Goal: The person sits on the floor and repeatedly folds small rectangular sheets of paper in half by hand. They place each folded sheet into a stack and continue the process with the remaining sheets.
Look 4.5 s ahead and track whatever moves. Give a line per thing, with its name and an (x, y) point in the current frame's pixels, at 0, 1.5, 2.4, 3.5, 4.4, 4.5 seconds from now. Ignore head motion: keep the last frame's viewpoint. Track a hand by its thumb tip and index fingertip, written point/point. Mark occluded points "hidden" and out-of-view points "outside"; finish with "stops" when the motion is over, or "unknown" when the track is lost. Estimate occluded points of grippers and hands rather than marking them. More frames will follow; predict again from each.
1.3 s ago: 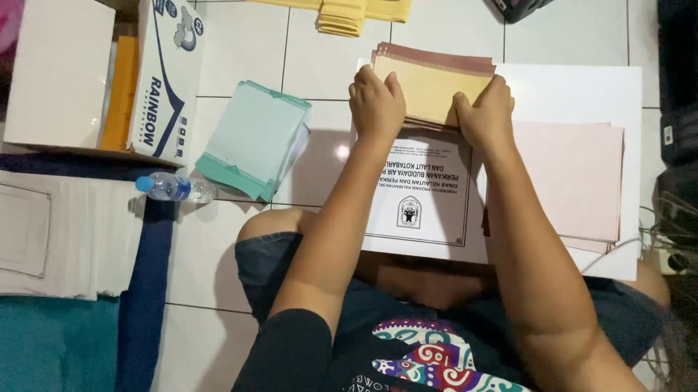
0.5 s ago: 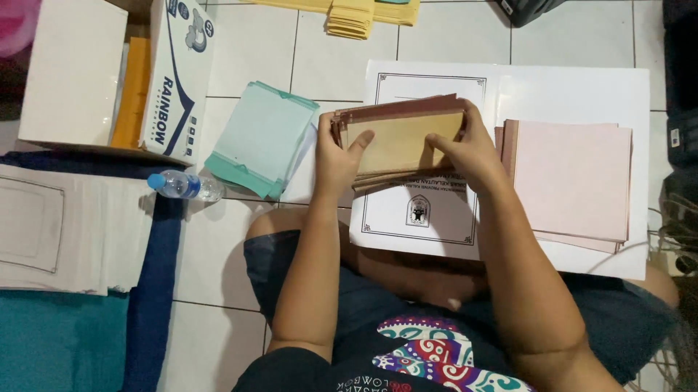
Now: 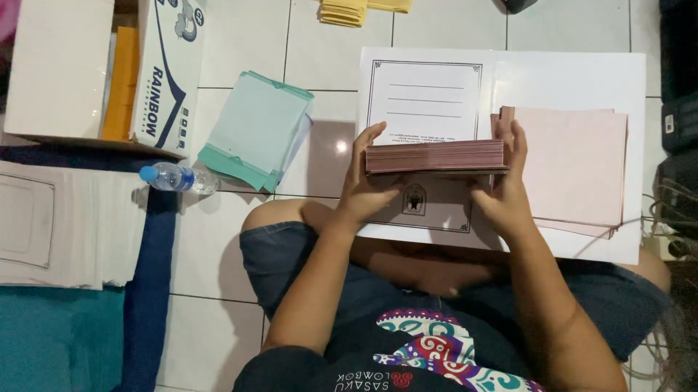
stack of folded yellow sheets: (434, 158) (430, 156) (412, 154) (425, 166) (430, 109) (425, 89)
left hand: (404, 182)/(379, 125) (390, 174)/(381, 148) (416, 180)/(377, 117) (397, 185)/(407, 151) (396, 109)/(373, 95) (392, 88)/(370, 84)
right hand: (475, 190)/(514, 124) (476, 177)/(479, 146) (436, 181)/(446, 158) (455, 176)/(456, 166) (478, 114)/(490, 81) (465, 91)/(476, 69)

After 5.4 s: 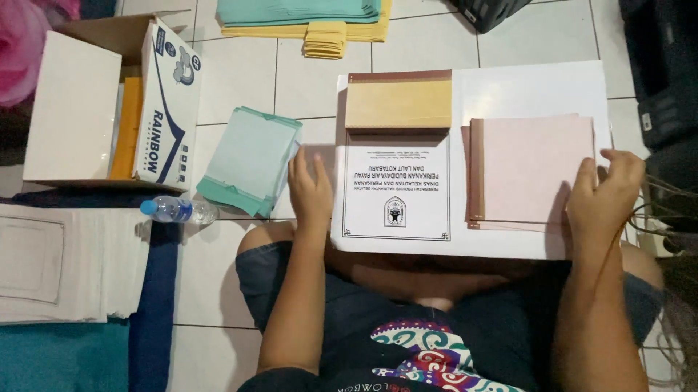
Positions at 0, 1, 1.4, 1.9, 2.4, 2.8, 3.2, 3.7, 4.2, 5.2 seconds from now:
white printed folder: (462, 161) (473, 164) (482, 159) (464, 148) stops
stack of pink sheets: (530, 172) (530, 172) (530, 172) (540, 159) (533, 159) (522, 157) (523, 160) (562, 168) (548, 168) (513, 163)
left hand: (318, 158)/(306, 147) (342, 200)/(336, 186) outside/(478, 371) (513, 166)/(504, 138) (501, 172)/(495, 140) (487, 162)/(466, 132) (483, 152)/(459, 131) (506, 173)/(496, 153) (494, 176)/(480, 166) (521, 188)/(517, 153)
right hand: (594, 161)/(603, 153) (594, 168)/(613, 155) (593, 155)/(609, 146) (546, 171)/(589, 149) (542, 172)/(593, 154) (548, 168)/(581, 164) (547, 172)/(579, 166) (582, 191)/(597, 165) (552, 204)/(555, 175) (558, 171)/(577, 141)

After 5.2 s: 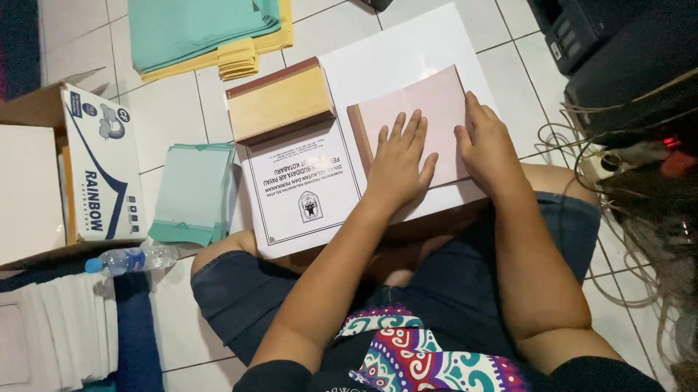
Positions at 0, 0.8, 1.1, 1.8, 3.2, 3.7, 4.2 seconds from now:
yellow and pink paper sheet: (412, 131) (420, 130) (421, 129) (389, 142) (393, 146) stops
left hand: (436, 154)/(426, 121) (431, 155)/(419, 121) (429, 154)/(420, 121) (402, 143)/(402, 104) (404, 144)/(393, 110) stops
right hand: (458, 129)/(470, 94) (469, 126)/(468, 116) (472, 122)/(469, 122) (425, 157)/(416, 150) (415, 147)/(411, 114) (407, 137)/(408, 103) (412, 148)/(409, 115)

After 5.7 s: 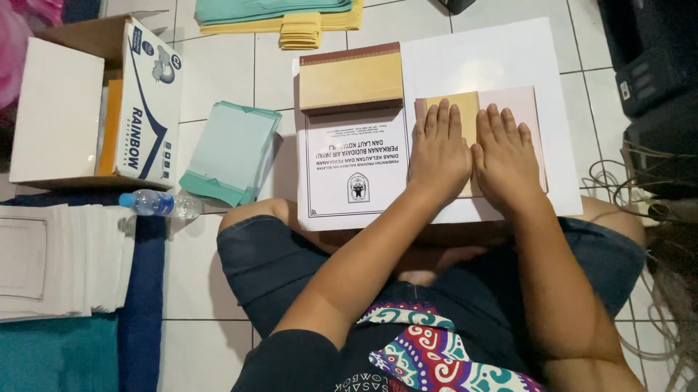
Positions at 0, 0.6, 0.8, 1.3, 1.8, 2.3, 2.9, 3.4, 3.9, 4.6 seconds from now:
white printed folder: (425, 128) (425, 128) (425, 128) (425, 128) (428, 132) (439, 132) (441, 125) stops
yellow and pink paper sheet: (449, 146) (451, 146) (452, 142) (454, 140) (452, 140) (462, 142) (461, 143) (454, 162) (422, 180) (359, 159)
left hand: (463, 141)/(456, 108) (483, 117)/(480, 85) (484, 114)/(484, 80) (490, 136)/(498, 102) (487, 136)/(486, 101) (498, 141)/(498, 105) (501, 148)/(494, 105) (499, 213)/(496, 154) (407, 216)/(423, 191) (372, 206)/(373, 175)
right hand: (474, 145)/(482, 114) (487, 143)/(491, 112) (489, 169)/(497, 134) (485, 169)/(498, 137) (548, 146)/(540, 152) (559, 157)/(555, 161) (538, 151)/(535, 118) (509, 145)/(507, 115) stops

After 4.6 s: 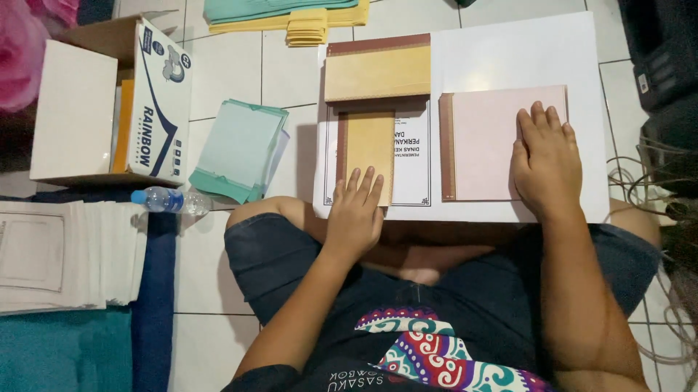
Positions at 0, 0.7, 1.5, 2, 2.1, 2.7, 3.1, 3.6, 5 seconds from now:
yellow and pink paper sheet: (504, 144) (504, 144) (511, 140) (504, 140) (503, 140) (515, 137) (487, 142) (470, 147) (468, 147)
left hand: (378, 208)/(379, 176) (507, 158)/(513, 122) (515, 158)/(508, 128) (520, 155)/(510, 131) (521, 156)/(509, 131) (513, 153)/(498, 153) (475, 151)/(461, 85) (491, 152)/(497, 126) (486, 152)/(483, 113)
right hand: (520, 143)/(524, 112) (516, 142)/(521, 113) (550, 148)/(556, 127) (551, 160)/(518, 131) (546, 163)/(517, 131) (585, 149)/(567, 119) (526, 173)/(536, 153) (506, 162)/(493, 134) (493, 158)/(497, 125)

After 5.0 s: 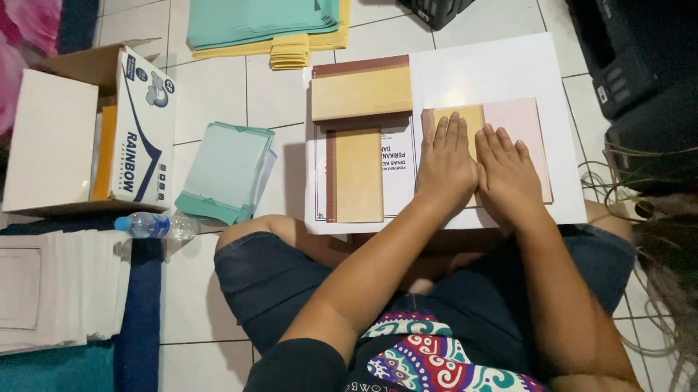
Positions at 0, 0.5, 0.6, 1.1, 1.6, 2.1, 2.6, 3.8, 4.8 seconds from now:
yellow and pink paper sheet: (454, 156) (454, 157) (454, 157) (451, 156) (453, 158) (455, 154) (433, 197) (354, 173) (354, 173)
left hand: (470, 160)/(465, 124) (470, 156)/(463, 123) (468, 157)/(465, 124) (486, 150)/(495, 126) (466, 142)/(484, 108) (494, 170)/(500, 133) (431, 248)/(467, 210) (477, 177)/(483, 142) (488, 174)/(480, 136)
right hand: (477, 165)/(478, 135) (473, 151)/(476, 122) (471, 143)/(474, 115) (486, 163)/(494, 129) (489, 190)/(485, 158) (496, 155)/(496, 121) (498, 152)/(499, 120) (494, 152)/(498, 120) (535, 166)/(542, 153)

